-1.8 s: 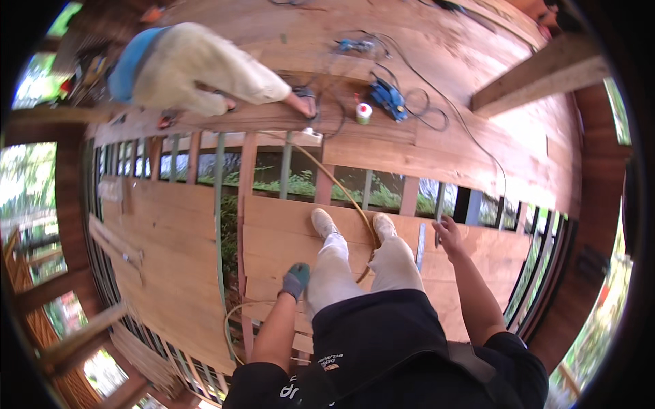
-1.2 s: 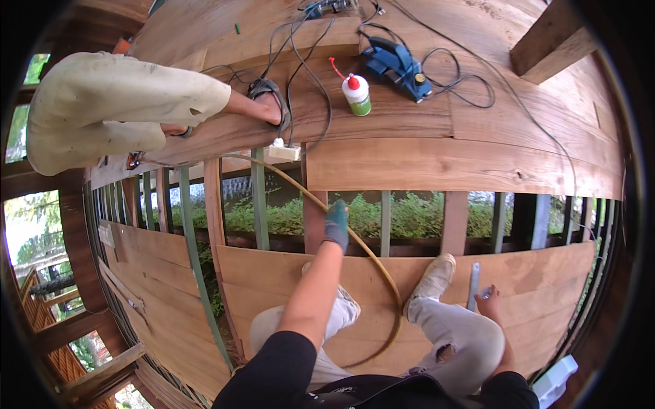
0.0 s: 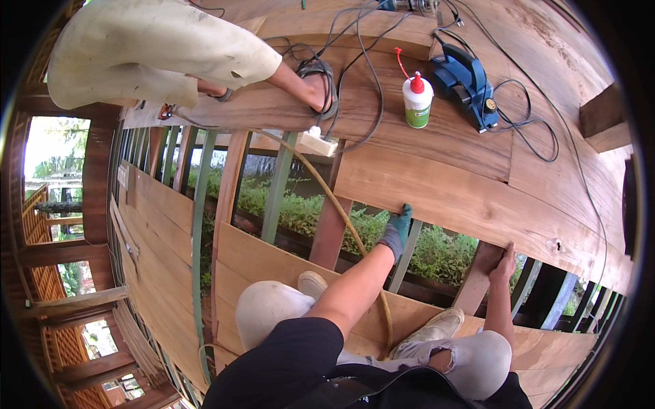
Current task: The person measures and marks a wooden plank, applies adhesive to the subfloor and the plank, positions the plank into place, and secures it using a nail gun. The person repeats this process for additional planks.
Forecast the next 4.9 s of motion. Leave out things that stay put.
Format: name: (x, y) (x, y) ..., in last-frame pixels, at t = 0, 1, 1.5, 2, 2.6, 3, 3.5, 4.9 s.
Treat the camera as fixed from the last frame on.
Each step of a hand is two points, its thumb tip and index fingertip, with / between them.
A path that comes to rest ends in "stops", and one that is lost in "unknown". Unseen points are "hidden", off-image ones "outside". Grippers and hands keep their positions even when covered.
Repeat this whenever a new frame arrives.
metal try square with teal handle: (471, 346) (471, 346) (471, 346) (454, 359) (446, 346) (445, 357) (513, 223) (372, 171)
long wooden plank with a knot: (532, 227) (535, 231) (550, 223) stops
left hand: (408, 201)/(406, 202) (413, 205)/(411, 206) (377, 227)/(371, 221) (322, 229)/(328, 217) (350, 206)/(345, 207) (338, 216)/(337, 207) (332, 210)/(329, 208) (349, 194)/(359, 206)
right hand: (514, 242)/(509, 237) (516, 243)/(511, 239) (490, 235)/(499, 232) (451, 338)/(465, 333) (436, 368)/(446, 372) (433, 382)/(435, 378) (521, 328)/(525, 272) (371, 213)/(365, 193)

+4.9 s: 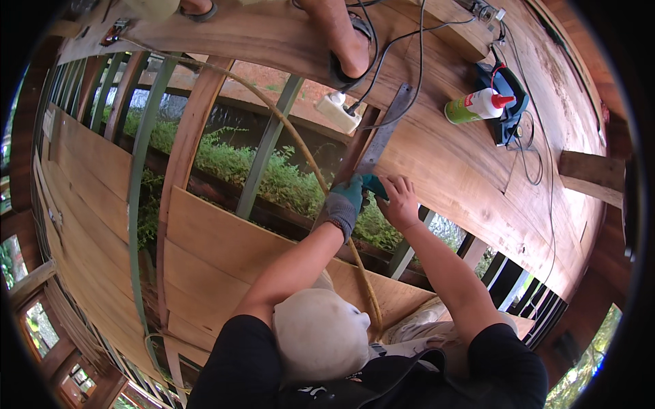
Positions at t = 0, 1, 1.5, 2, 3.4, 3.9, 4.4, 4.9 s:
metal try square with teal handle: (376, 148) (374, 155) (374, 152) (378, 153) (362, 144) stops
left hand: (357, 173)/(364, 187) (356, 182)/(363, 193) (356, 184)/(361, 196) (357, 183)/(363, 192) (342, 169)/(337, 174) (337, 168)/(333, 175) stops

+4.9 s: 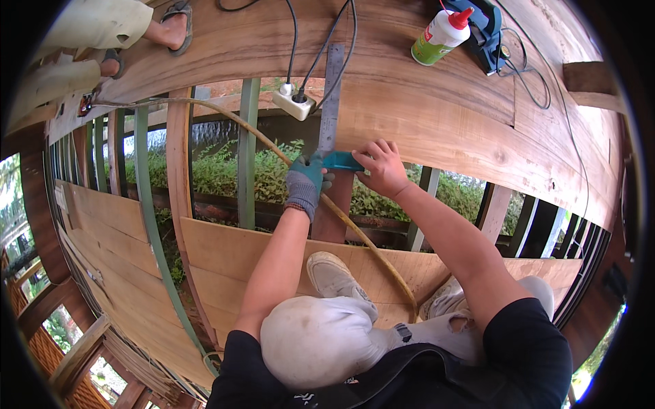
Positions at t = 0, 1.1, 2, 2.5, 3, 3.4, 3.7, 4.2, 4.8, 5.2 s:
metal try square with teal handle: (330, 120) (328, 118) (327, 117) (329, 118) (328, 117) (328, 118) (327, 121) (353, 141) (560, 234) (546, 236)
left hand: (318, 153)/(318, 159) (320, 157)/(320, 154) (327, 156)/(324, 145) (324, 155)/(325, 154) (323, 155)/(323, 154) (322, 157)/(324, 155) (322, 153)/(318, 154) (322, 191)/(327, 188) (431, 179)/(450, 134) (419, 169)/(444, 129)
right hand: (362, 173)/(355, 155) (364, 174)/(354, 155) (366, 173)/(360, 154) (367, 174)/(358, 153) (365, 174)/(358, 154) (365, 176)/(358, 155) (355, 174)/(351, 151) (348, 212)/(338, 172) (521, 212)/(537, 205) (532, 210)/(537, 214)

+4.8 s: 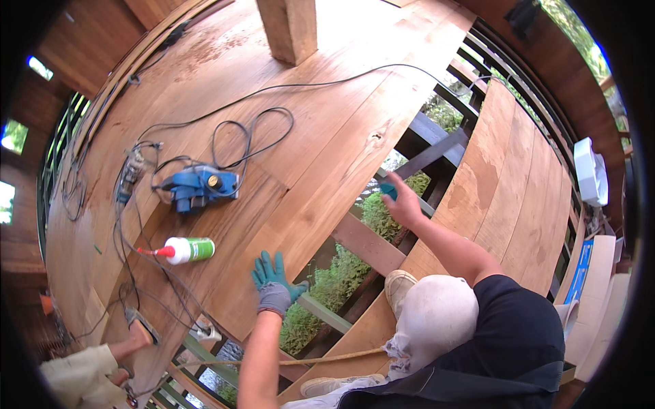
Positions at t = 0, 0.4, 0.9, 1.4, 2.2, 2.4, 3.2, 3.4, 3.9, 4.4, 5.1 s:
metal try square with teal handle: (418, 164) (432, 162) (466, 167) (491, 221) (497, 220) stops
left hand: (303, 287)/(276, 254) (302, 280)/(277, 248) (302, 280)/(273, 251) (338, 133)/(317, 113) (346, 138)/(324, 114) (346, 135)/(325, 112) (348, 138)/(328, 114) (345, 140)/(324, 116) (307, 107)/(299, 114) (314, 63)/(307, 75) (430, 13)/(424, 12)
right hand: (383, 199)/(386, 174) (405, 161)/(413, 153) (435, 169)/(445, 159) (481, 215)/(487, 216) (428, 96)/(417, 104) (433, 99)/(427, 111) (428, 100)/(425, 108) (396, 110)/(412, 96) (392, 120)/(396, 114) (467, 173)/(468, 183) (476, 54)/(475, 57)

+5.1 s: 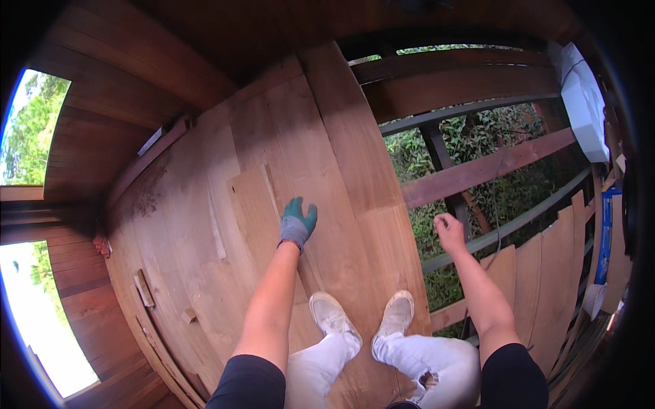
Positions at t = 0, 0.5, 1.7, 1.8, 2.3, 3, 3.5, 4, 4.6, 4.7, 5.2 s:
left hand: (315, 206)/(302, 198) (306, 159)/(286, 151) (306, 158)/(286, 148) (304, 158)/(284, 149) (285, 167)/(272, 158) (253, 327)/(244, 310) (451, 368)/(432, 367) (498, 399)/(493, 386) unknown
right hand: (440, 220)/(440, 221) (394, 106)/(393, 112) (358, 109)/(373, 106) (364, 121)/(379, 108) (409, 304)/(416, 290) outside outside outside outside outside outside

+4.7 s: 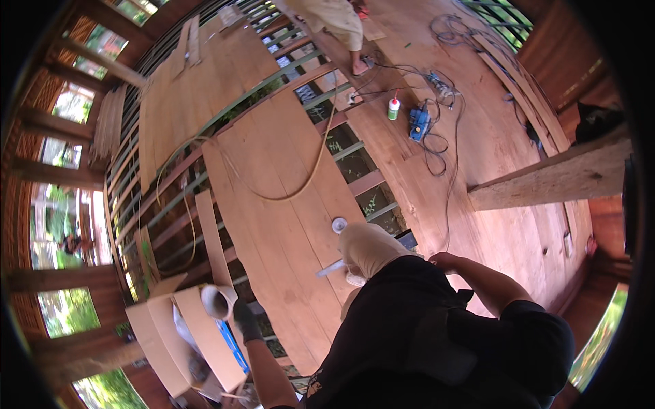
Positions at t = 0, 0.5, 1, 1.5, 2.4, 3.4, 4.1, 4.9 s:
long wooden plank with a knot: (407, 196) (407, 196) (407, 196) (407, 196) (417, 224) (387, 229) (387, 229) (384, 219)
left hand: (251, 301)/(252, 299) (291, 227)/(293, 226) (277, 147)/(284, 154) (290, 145)/(292, 152) (366, 128)/(365, 133) (341, 135)/(339, 140) (332, 141)/(329, 149) (340, 120)/(338, 120)
right hand: (431, 273)/(431, 268) (355, 200)/(362, 211) (320, 201)/(320, 214) (355, 197)/(352, 202) (411, 224)/(407, 226) (384, 236)/(382, 234) (402, 205)/(407, 208) (370, 160)/(378, 158)

